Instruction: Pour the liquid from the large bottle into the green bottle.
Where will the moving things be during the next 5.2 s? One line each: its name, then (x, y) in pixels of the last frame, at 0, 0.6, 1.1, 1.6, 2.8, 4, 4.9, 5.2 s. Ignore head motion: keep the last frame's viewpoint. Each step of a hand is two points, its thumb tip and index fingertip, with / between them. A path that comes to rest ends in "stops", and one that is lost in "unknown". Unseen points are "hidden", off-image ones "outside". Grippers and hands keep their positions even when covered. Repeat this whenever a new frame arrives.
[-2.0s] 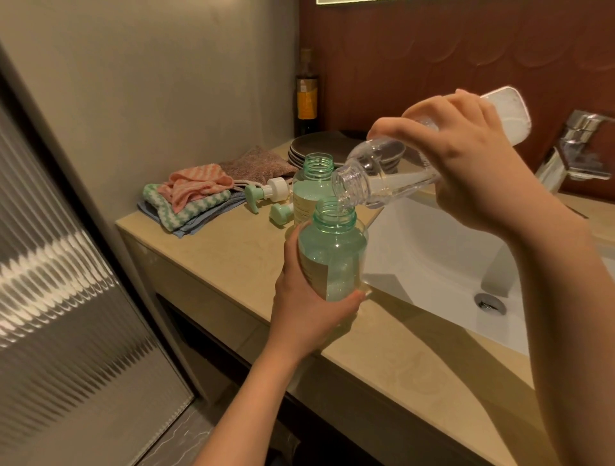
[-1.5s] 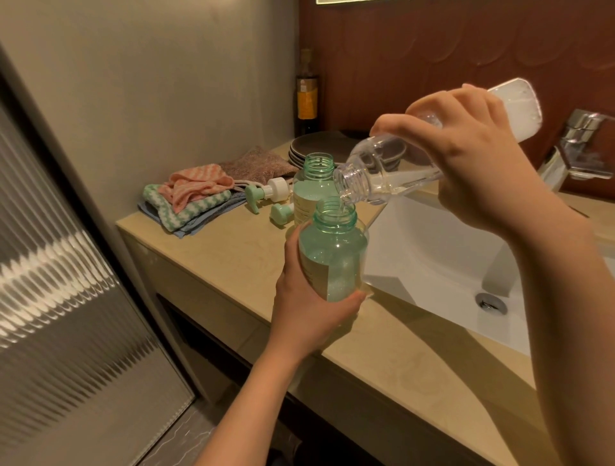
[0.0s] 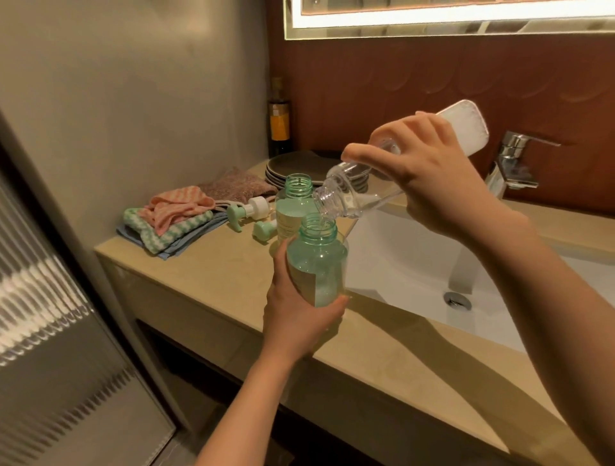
tall clear plastic bottle: (404, 163) (403, 160) (405, 156) (404, 152) (358, 96) (376, 222) (315, 227) (295, 231)
green translucent bottle: (317, 270) (317, 269) (316, 269) (317, 269) (318, 270) (316, 269) (241, 235) (240, 233)
left hand: (349, 298)/(300, 234) (349, 299)/(295, 234) (350, 299)/(296, 235) (350, 299)/(296, 235) (353, 298)/(296, 239) (349, 298)/(298, 234) (274, 256)/(221, 223) (269, 250)/(211, 224)
right hand: (409, 166)/(353, 141) (406, 165)/(348, 141) (399, 165)/(347, 143) (389, 165)/(344, 142) (357, 146)/(291, 152) (386, 242)/(365, 174) (287, 247)/(322, 174) (263, 252)/(299, 189)

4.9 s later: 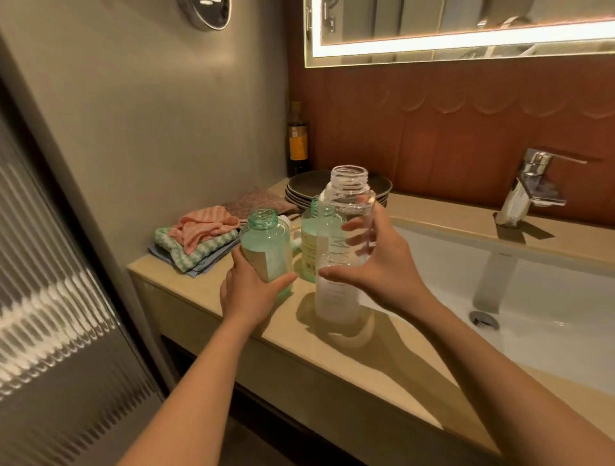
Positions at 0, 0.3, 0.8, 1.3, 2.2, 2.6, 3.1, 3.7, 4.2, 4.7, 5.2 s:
tall clear plastic bottle: (343, 248) (322, 251) stops
white square bottle cap: hidden hidden hidden hidden hidden hidden (357, 239) (371, 200) (310, 162) (313, 181) (316, 184)
left hand: (299, 275)/(248, 243) (294, 269)/(238, 243) (312, 285)/(266, 254) (345, 288)/(286, 250) (343, 289)/(294, 255) (342, 289)/(294, 257) (343, 291)/(298, 256) (344, 292)/(297, 257) (341, 290)/(297, 280) (345, 292)/(294, 253) (341, 290)/(286, 261)
right hand: (317, 268)/(349, 196) (293, 272)/(325, 210) (308, 261)/(341, 209) (355, 251)/(358, 222) (329, 234)/(336, 211) (334, 242)/(329, 231) (339, 239)/(353, 221) (361, 223)/(373, 182) (334, 176)/(293, 156) (346, 206)/(292, 190) (312, 181)/(302, 167)

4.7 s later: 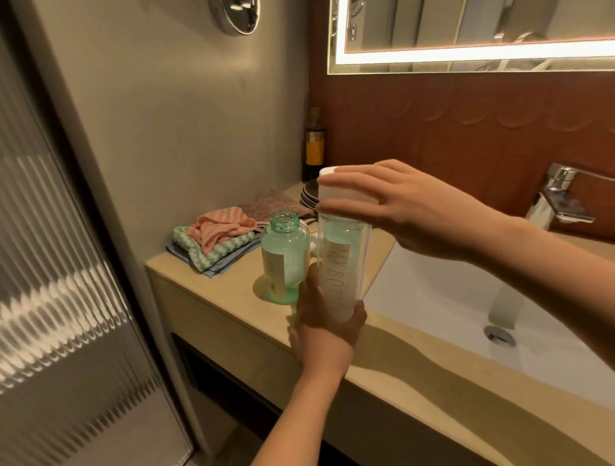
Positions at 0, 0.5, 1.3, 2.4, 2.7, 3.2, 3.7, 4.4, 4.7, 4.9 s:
left hand: (366, 300)/(315, 258) (360, 298)/(305, 265) (362, 295)/(304, 263) (362, 296)/(305, 267) (360, 296)/(309, 273) (361, 298)/(308, 270) (361, 300)/(314, 276) (364, 294)/(315, 276) (373, 298)/(308, 268) (363, 295)/(307, 266)
right hand: (374, 213)/(321, 194) (343, 186)/(332, 172) (348, 164)/(331, 139) (341, 174)/(336, 150) (330, 200)/(340, 166) (338, 205)/(325, 166) (334, 201)/(327, 171) (314, 188)/(343, 165) (317, 206)/(355, 159) (325, 244)/(369, 182)

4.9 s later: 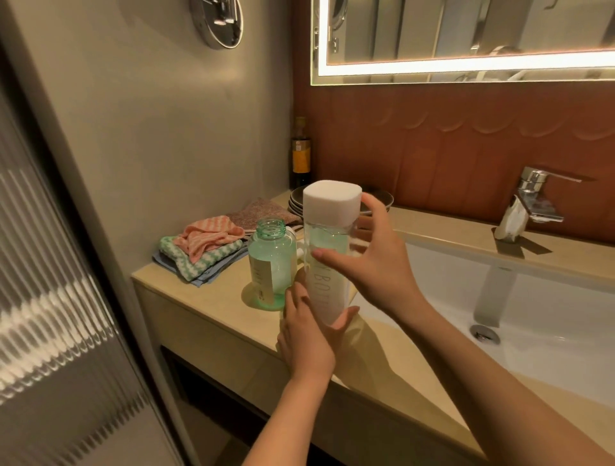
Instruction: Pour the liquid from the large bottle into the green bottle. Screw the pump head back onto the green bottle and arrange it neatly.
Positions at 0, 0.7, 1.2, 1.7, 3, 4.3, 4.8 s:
tall clear plastic bottle: (330, 260) (377, 250) (372, 220) (355, 210) (349, 205) stops
green translucent bottle: (273, 265) (273, 265) (273, 265) (273, 265) (263, 261) (250, 258) (250, 258)
green translucent bottle: (328, 251) (328, 251) (328, 251) (328, 251) (324, 257) (299, 276) (299, 277)
white square bottle cap: (332, 202) (375, 184) (377, 170) (359, 165) stops
left hand: (350, 299)/(294, 272) (373, 316)/(323, 270) (353, 302)/(334, 281) (348, 303)/(340, 289) (289, 278)/(243, 253) (334, 287)/(269, 259) (334, 289)/(270, 261)
right hand: (310, 250)/(352, 188) (356, 264)/(386, 221) (354, 225)/(384, 201) (340, 220)/(368, 196) (306, 257)/(333, 219) (299, 251)/(294, 238) (309, 255)/(297, 228)

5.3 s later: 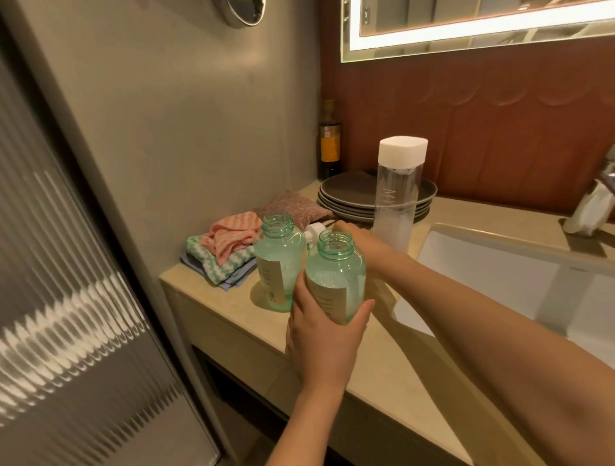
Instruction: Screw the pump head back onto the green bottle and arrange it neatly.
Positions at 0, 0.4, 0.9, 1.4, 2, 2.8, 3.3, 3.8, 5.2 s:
green and white pump head: hidden (337, 206) (361, 92) (338, 190) (333, 232) (332, 236) stops
right hand: (325, 245)/(325, 233) (332, 225)/(328, 190) (349, 89)/(351, 78) (324, 199)/(325, 177) (321, 249)/(321, 217) (316, 243)/(326, 214) (312, 254)/(331, 218) (314, 247)/(327, 218) (302, 255)/(309, 223)

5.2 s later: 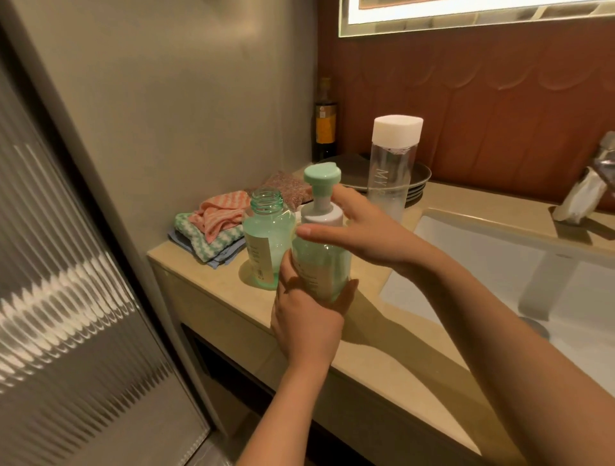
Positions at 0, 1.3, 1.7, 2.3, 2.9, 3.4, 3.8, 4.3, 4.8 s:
green translucent bottle: (269, 239) (269, 239) (269, 239) (269, 239) (253, 240) (232, 236) (232, 236) (258, 253) (313, 269)
green translucent bottle: (321, 263) (319, 262) (325, 257) (356, 233) stops
green and white pump head: (322, 214) (319, 215) (327, 212) (361, 187) (361, 180) stops
green and white pump head: (301, 213) (301, 213) (301, 213) (301, 213) (301, 213) (301, 213) (291, 212) (272, 142) (315, 58)
left hand: (359, 276)/(287, 245) (358, 274)/(284, 244) (364, 276)/(290, 238) (327, 274)/(274, 246) (285, 251)/(237, 218) (267, 247)/(210, 222) (267, 251)/(210, 223) (293, 271)/(243, 237) (343, 296)/(305, 257)
right hand: (289, 230)/(299, 199) (307, 227)/(308, 203) (306, 221)/(330, 192) (341, 190)/(367, 173) (302, 216)/(305, 176) (280, 236)/(272, 212) (277, 233)/(274, 217) (267, 117)/(261, 81) outside

